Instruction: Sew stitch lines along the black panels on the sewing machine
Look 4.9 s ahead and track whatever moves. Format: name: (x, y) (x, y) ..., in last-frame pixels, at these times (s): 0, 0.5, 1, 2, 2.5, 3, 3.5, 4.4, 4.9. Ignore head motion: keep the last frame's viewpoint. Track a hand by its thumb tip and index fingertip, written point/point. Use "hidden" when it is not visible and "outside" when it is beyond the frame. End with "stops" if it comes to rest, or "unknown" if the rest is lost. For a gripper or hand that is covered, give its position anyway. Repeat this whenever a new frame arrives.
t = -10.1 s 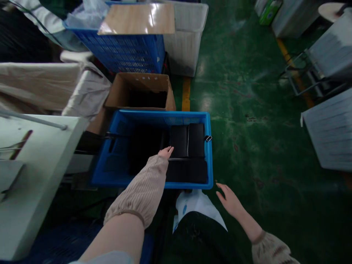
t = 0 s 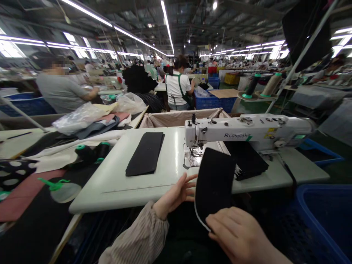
black fabric panel: (215, 187) (172, 187) (176, 190) (184, 180) (184, 179) (184, 179) (183, 177) (182, 171) (180, 157)
left hand: (187, 175)/(199, 178) (161, 180)/(160, 166) (178, 182)/(180, 169) (191, 171)/(192, 158) (191, 171)/(192, 157) (191, 170)/(192, 158) (189, 167)/(192, 161) (186, 165)/(191, 160) (186, 165)/(191, 160)
right hand: (214, 236)/(204, 224) (227, 163)/(222, 157) (195, 167)/(192, 161) (195, 164)/(192, 158) stops

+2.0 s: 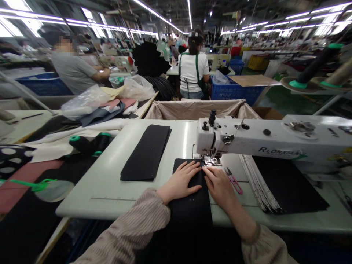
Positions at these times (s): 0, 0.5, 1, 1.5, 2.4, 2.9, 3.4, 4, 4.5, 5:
black fabric panel: (190, 198) (190, 197) (190, 196) (190, 194) (189, 185) (188, 164) (188, 155) (187, 146) (187, 141) (187, 139)
left hand: (201, 188)/(203, 169) (201, 188)/(203, 168) (200, 186)/(203, 168) (198, 182)/(203, 173) (195, 178)/(201, 171) (195, 177)/(202, 171) (195, 177)/(202, 171) (195, 176)/(201, 169) (196, 172)/(199, 162) (197, 172)/(200, 161)

